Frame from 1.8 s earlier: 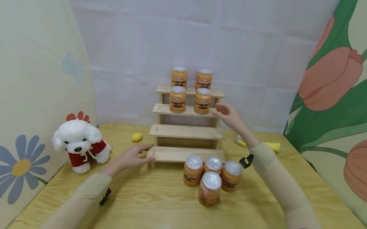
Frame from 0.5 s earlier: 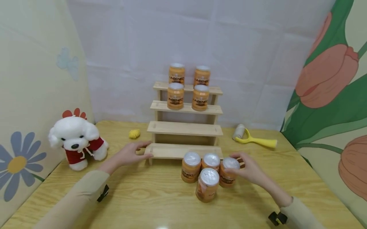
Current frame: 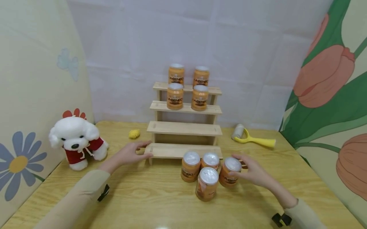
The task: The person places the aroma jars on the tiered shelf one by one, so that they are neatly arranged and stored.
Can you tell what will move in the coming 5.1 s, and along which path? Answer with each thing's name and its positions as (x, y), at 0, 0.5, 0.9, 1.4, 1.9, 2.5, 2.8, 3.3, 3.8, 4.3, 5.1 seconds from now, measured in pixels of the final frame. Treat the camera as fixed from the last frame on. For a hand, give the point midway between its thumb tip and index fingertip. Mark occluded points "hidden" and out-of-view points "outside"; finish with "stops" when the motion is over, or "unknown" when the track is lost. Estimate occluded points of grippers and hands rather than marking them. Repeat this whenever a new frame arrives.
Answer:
orange aroma jar: (230, 172) (229, 172) (231, 171) (234, 157) (229, 141) (210, 128) (199, 123) (184, 119) (178, 121) (175, 119) (174, 118)
right hand: (218, 163) (217, 164) (219, 162) (222, 148) (218, 131) (198, 118) (187, 115) (173, 111) (165, 112) (164, 110) (163, 110)

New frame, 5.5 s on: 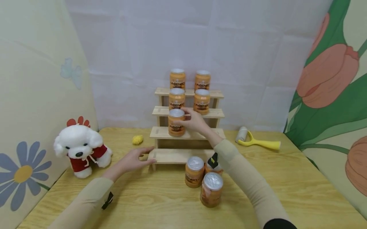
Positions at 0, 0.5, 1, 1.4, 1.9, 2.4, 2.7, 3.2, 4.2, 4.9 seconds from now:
orange aroma jar: (212, 169) (212, 169) (212, 169) (212, 169) (218, 168) (225, 170) (226, 170) (226, 171) (227, 150) (209, 131)
right hand: (167, 115) (177, 122) (188, 137) (193, 154) (205, 161) (217, 161) (214, 163) (212, 164) (214, 142) (197, 122)

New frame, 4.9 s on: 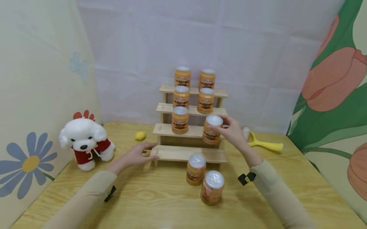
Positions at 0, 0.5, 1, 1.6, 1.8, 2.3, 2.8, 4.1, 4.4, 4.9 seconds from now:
orange aroma jar: (212, 130) (208, 125) (206, 123) stops
orange aroma jar: (212, 188) (212, 188) (212, 188) (212, 188) (212, 188) (212, 188) (212, 188) (217, 186) (218, 186) (218, 182)
right hand: (200, 121) (195, 117) (195, 116) (195, 115) (195, 114) (197, 119) (201, 136) (204, 175) (205, 179) (205, 175)

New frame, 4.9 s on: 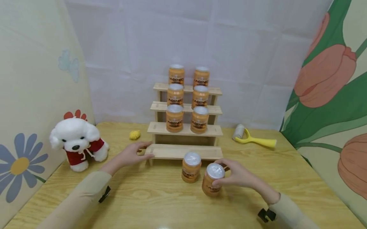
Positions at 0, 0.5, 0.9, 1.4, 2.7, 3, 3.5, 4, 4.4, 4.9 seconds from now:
orange aroma jar: (213, 179) (209, 172) (204, 166) (201, 156) (201, 144) stops
orange aroma jar: (191, 167) (191, 167) (185, 167) (179, 167) stops
right hand: (200, 173) (196, 166) (191, 158) (188, 148) (190, 136) (189, 136) (193, 140) (192, 152) (179, 155) (167, 159)

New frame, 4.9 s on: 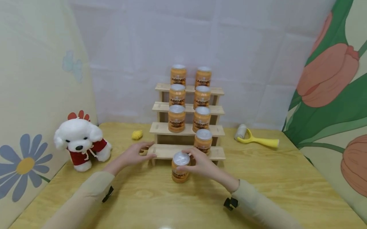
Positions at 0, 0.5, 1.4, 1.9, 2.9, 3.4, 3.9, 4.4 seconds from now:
orange aroma jar: (181, 167) (180, 167) (180, 168) (180, 168) (175, 172) (174, 150) (175, 144) (175, 142)
right hand: (169, 159) (169, 159) (167, 158) (167, 161) (162, 162) (162, 140) (163, 134) (162, 135)

